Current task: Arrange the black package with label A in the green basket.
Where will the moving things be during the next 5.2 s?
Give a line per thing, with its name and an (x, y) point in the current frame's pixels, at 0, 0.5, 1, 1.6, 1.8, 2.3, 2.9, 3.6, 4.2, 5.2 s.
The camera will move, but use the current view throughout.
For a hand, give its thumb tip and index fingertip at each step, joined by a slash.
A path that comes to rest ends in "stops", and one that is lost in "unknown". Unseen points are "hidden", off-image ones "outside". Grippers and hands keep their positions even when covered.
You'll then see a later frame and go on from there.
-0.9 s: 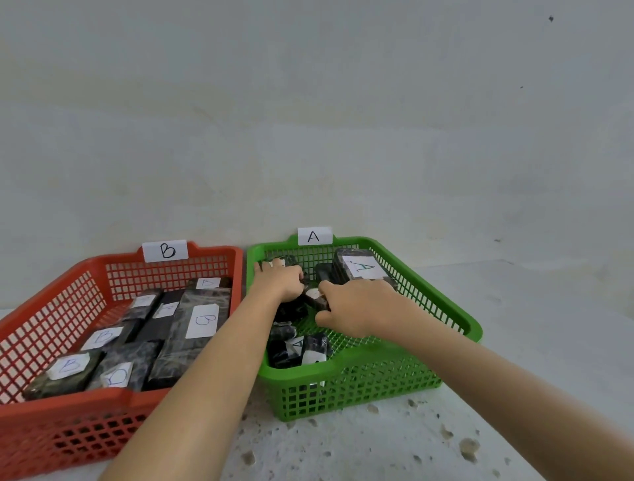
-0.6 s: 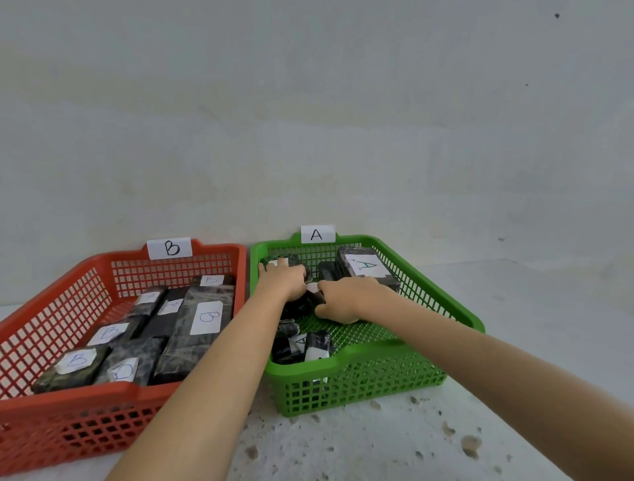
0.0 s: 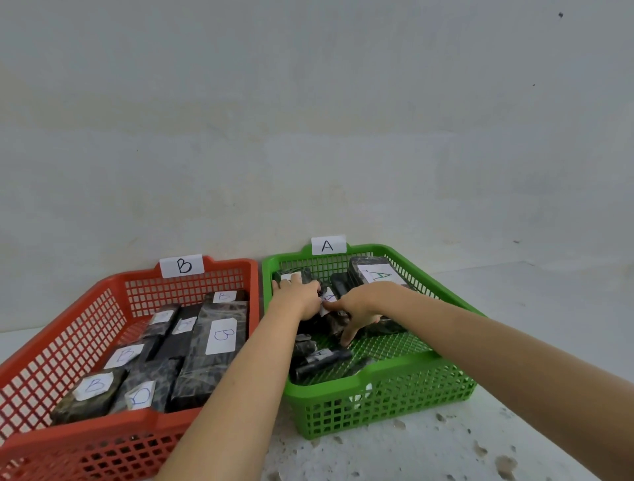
narrow black package labeled A: (322, 360) (322, 360) (322, 360) (322, 360) (322, 360) (344, 355) (345, 315) (340, 327) (338, 350) (338, 350)
small black package labeled A: (362, 375) (362, 375) (362, 375) (362, 375) (362, 375) (362, 375) (362, 375) (362, 375) (362, 375) (379, 367)
left hand: (317, 294)/(314, 285) (316, 293)/(316, 286) (328, 327)/(319, 287) (328, 329)/(322, 283) (326, 303)/(314, 278) (332, 352)/(310, 341) (347, 307)/(329, 322) (306, 334)/(304, 324) (328, 348)/(311, 340) (305, 324)/(304, 323)
right hand: (340, 344)/(319, 298) (340, 330)/(339, 298) (384, 290)/(384, 271) (387, 323)/(395, 301) (357, 340)/(377, 333) (384, 364)/(384, 347) (356, 286)/(366, 319) (340, 324)/(343, 324) (361, 298)/(386, 299) (347, 338)/(367, 340)

